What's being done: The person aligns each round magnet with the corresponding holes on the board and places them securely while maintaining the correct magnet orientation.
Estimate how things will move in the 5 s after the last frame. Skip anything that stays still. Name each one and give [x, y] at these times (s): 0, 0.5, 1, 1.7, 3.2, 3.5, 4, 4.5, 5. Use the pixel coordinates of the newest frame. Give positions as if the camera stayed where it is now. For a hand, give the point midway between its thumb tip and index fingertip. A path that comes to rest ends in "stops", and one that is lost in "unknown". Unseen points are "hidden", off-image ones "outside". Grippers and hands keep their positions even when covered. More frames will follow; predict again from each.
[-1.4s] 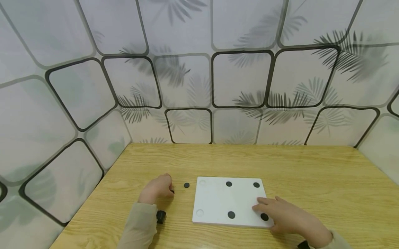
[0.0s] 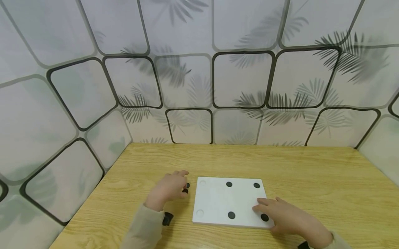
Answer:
round black magnet: [185, 191] [194, 198] [196, 205] [198, 211] [200, 213] stops
left hand: [184, 193] [193, 201] [194, 207] [195, 211] [202, 211] [201, 211] [201, 211] [202, 208] [199, 212]

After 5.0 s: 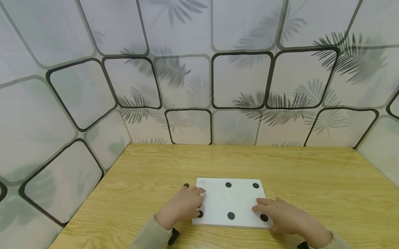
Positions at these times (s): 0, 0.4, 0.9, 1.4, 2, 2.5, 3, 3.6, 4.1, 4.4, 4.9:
left hand: [198, 212] [193, 200] [190, 189] [190, 185] [188, 187] [187, 189] [183, 189] [183, 189] [182, 190] [184, 188] [190, 185]

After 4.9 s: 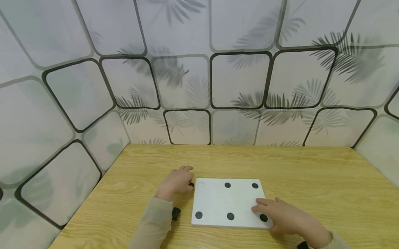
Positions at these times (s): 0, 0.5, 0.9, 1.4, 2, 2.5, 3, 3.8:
round black magnet: [191, 185] [196, 183] [199, 184] stops
left hand: [189, 186] [195, 184] [198, 185] [200, 185] [204, 187] [209, 205] [203, 220] [202, 219]

